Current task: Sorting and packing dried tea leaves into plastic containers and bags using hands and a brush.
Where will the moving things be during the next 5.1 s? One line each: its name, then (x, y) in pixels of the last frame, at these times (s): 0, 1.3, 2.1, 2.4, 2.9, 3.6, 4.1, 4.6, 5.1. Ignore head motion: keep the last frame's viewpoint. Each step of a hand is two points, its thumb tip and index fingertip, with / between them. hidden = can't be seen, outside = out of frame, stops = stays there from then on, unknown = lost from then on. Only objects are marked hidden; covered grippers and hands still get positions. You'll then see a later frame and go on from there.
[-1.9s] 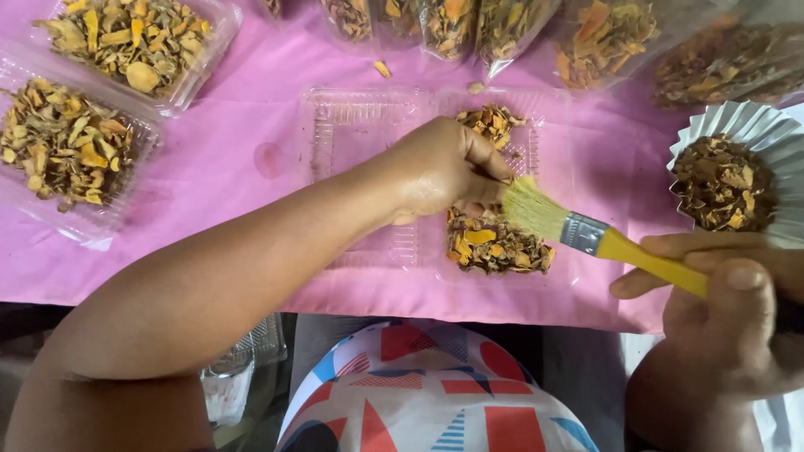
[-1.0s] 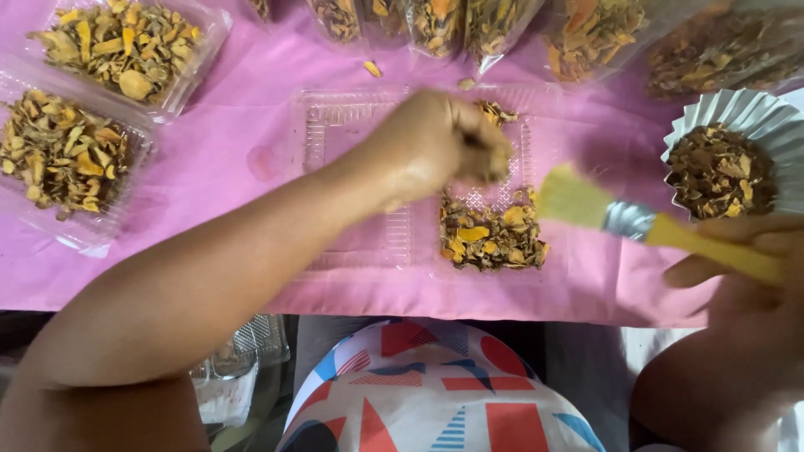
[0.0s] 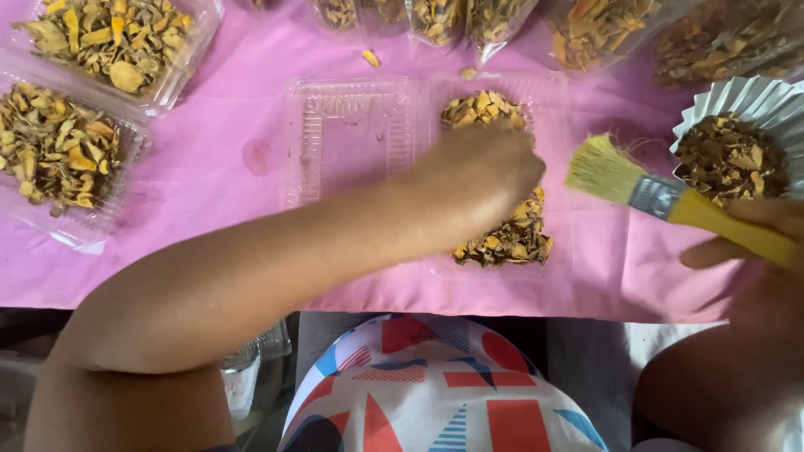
yellow-handled paintbrush: (703, 212) (670, 203) (670, 206) (671, 206) (674, 208) (626, 251) (631, 274) (613, 267) (643, 229)
pinch of dried tea leaves: hidden hidden hidden hidden hidden (487, 198) (485, 202) (477, 204) (499, 103)
left hand: (496, 180)/(490, 201) (502, 239)/(510, 252) (523, 219)/(524, 236) (506, 213)/(504, 205) (472, 225)/(492, 233) (478, 205)/(492, 210) (475, 207)/(491, 213) (489, 222)/(494, 209) (489, 101)/(506, 103)
right hand: (781, 231)/(723, 211) (761, 200)/(721, 209) (761, 209)/(725, 217) (767, 219)/(732, 227) (780, 217)/(738, 230) (707, 246)/(681, 256) (717, 256)/(669, 270) (706, 263)/(640, 261) (722, 217)/(673, 233)

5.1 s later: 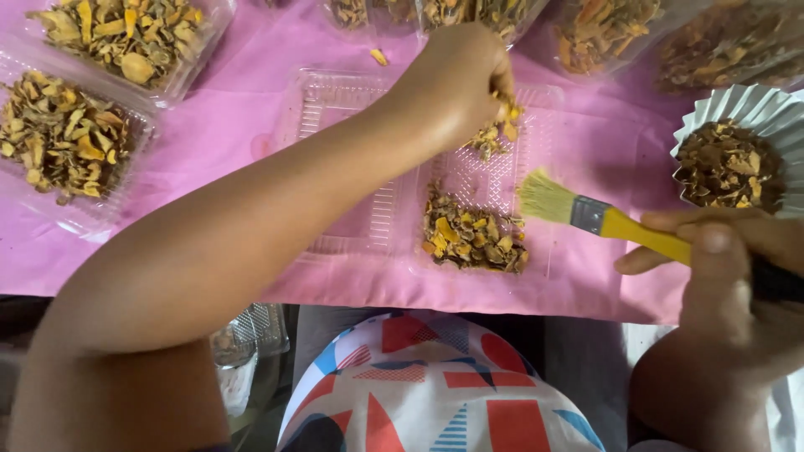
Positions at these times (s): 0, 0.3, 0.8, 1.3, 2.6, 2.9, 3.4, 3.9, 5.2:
yellow-handled paintbrush: (643, 234) (642, 233) (645, 228) (651, 229) (637, 266) (634, 260) (632, 276) (649, 246) (676, 235)
pinch of dried tea leaves: hidden hidden hidden hidden (489, 219) (486, 225) (493, 217) (491, 217) (491, 126)
left hand: (495, 106)/(511, 108) (462, 110)/(476, 116) (467, 231)/(464, 252) (472, 244)/(468, 258) (501, 216)/(505, 208) (492, 223)/(501, 209) (495, 213)/(506, 202) (490, 215)/(504, 200) (437, 118)/(453, 133)
right hand: (720, 223)/(672, 238) (708, 218)/(669, 227) (698, 213)/(660, 220) (695, 216)/(659, 222) (728, 249)/(690, 265) (735, 251)/(692, 266) (705, 249)/(651, 262) (740, 249)/(687, 264) (785, 233)/(740, 232)

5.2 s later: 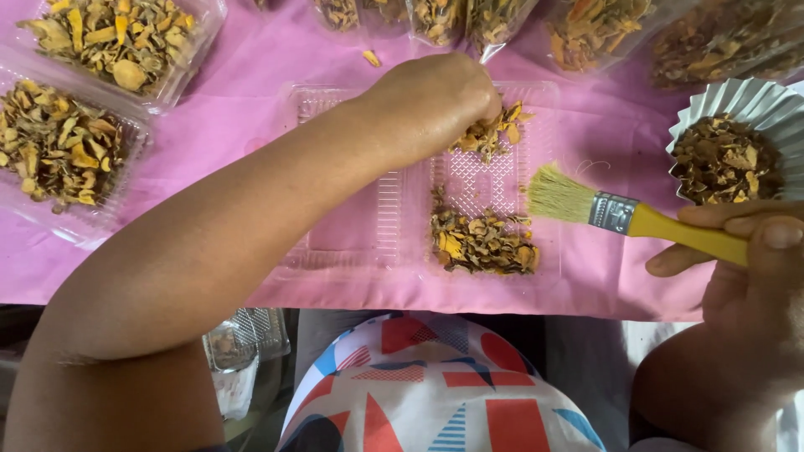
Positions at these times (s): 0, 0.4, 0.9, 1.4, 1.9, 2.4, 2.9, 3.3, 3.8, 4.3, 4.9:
yellow-handled paintbrush: (672, 230) (673, 230) (654, 219) (652, 220) (651, 220) (654, 234) (654, 249) (672, 222) (632, 267) (664, 257) (678, 240)
pinch of dried tea leaves: hidden hidden hidden hidden hidden (487, 211) (491, 211) (498, 197) (508, 187) (504, 198) (492, 100)
left hand: (429, 116)/(445, 132) (439, 109)/(474, 123) (485, 226)/(484, 236) (450, 241)/(463, 257) (481, 255)/(472, 250) (454, 211)/(489, 210) (495, 220)/(498, 203) (502, 197)/(508, 185) (500, 201)/(504, 173) (503, 199)/(505, 175) (457, 94)/(476, 112)
right hand: (782, 226)/(737, 226) (779, 230)/(739, 224) (733, 208)/(691, 218) (717, 206)/(672, 206) (711, 207)/(667, 210) (732, 246)/(699, 260) (779, 241)/(720, 277) (772, 219)/(717, 257) (718, 241)/(645, 287) (760, 236)/(710, 286) (803, 254)/(746, 256)

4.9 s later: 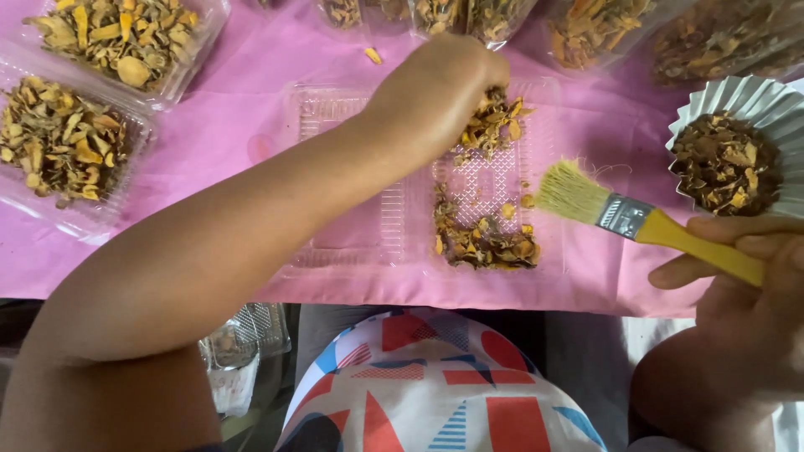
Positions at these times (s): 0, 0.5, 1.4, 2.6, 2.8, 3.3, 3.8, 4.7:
yellow-handled paintbrush: (678, 237) (665, 214) (649, 207) (650, 209) (677, 229) (648, 241) (673, 240) (699, 224)
pinch of dried tea leaves: hidden hidden hidden hidden (502, 193) (503, 202) (509, 205) (530, 102)
left hand: (459, 92)/(477, 110) (476, 174)/(479, 190) (483, 238)/(494, 255) (465, 228)/(478, 206) (494, 204)/(506, 196) (507, 208)/(517, 192) (508, 208)/(511, 197) (498, 110)/(518, 106)
right hand: (803, 250)/(746, 252) (757, 207)/(712, 220) (714, 196)/(679, 204) (725, 204)/(695, 221) (785, 246)/(726, 269) (773, 233)/(709, 258) (749, 215)/(730, 254) outside/(780, 245)

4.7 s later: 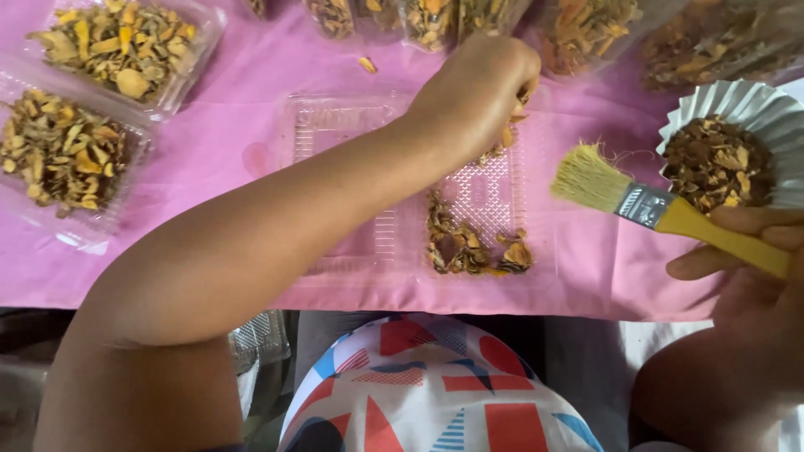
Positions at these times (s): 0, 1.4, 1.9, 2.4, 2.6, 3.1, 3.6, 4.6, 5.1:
yellow-handled paintbrush: (691, 222) (648, 209) (647, 211) (641, 212) stops
left hand: (488, 112)/(507, 107) (510, 248)/(499, 252) (515, 251)/(501, 238) (491, 254)/(491, 264) (464, 268)/(468, 277) (454, 271)/(446, 258) (460, 260)/(460, 262) (444, 242)/(444, 250) (435, 258)/(441, 249)
right hand: (799, 238)/(772, 241) (720, 194)/(674, 202) (718, 197)/(680, 211) (708, 202)/(673, 218) (706, 204)/(676, 221) (705, 206)/(677, 223) stops

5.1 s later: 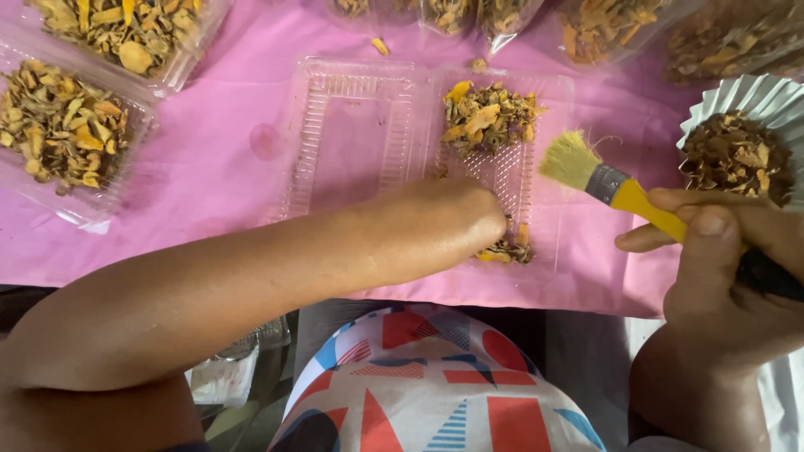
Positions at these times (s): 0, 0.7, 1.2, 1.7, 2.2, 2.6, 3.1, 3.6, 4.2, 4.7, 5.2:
yellow-handled paintbrush: (653, 211) (648, 251) (654, 249) (656, 239) (653, 235) (653, 235) (651, 217) (649, 218) (636, 219) stops
open clear plastic clamshell container: (425, 166) (425, 166) (425, 166) (425, 166) (425, 166) (425, 166) (425, 166) (425, 166) (426, 176) (423, 185) (428, 180)
pinch of dried tea leaves: hidden (499, 193) (503, 176) (482, 80) hidden hidden hidden hidden hidden hidden hidden
left hand: (443, 250)/(450, 241) (494, 197)/(502, 178) (494, 178)/(506, 155) (458, 81)/(491, 91) (437, 99)/(447, 112) (449, 103)/(455, 117) (497, 171)/(488, 190) (476, 237)/(469, 243) (444, 251)/(448, 259) (461, 261)/(475, 280) (479, 268)/(472, 278)
right hand: (722, 206)/(690, 217) (779, 250)/(702, 282) (773, 227)/(695, 260) (735, 219)/(676, 237) (718, 210)/(662, 224) (717, 212)/(670, 227) (709, 195)/(668, 209) (704, 196)/(664, 206) (677, 195)/(645, 210) (671, 194)/(645, 213) (676, 196)/(645, 217)

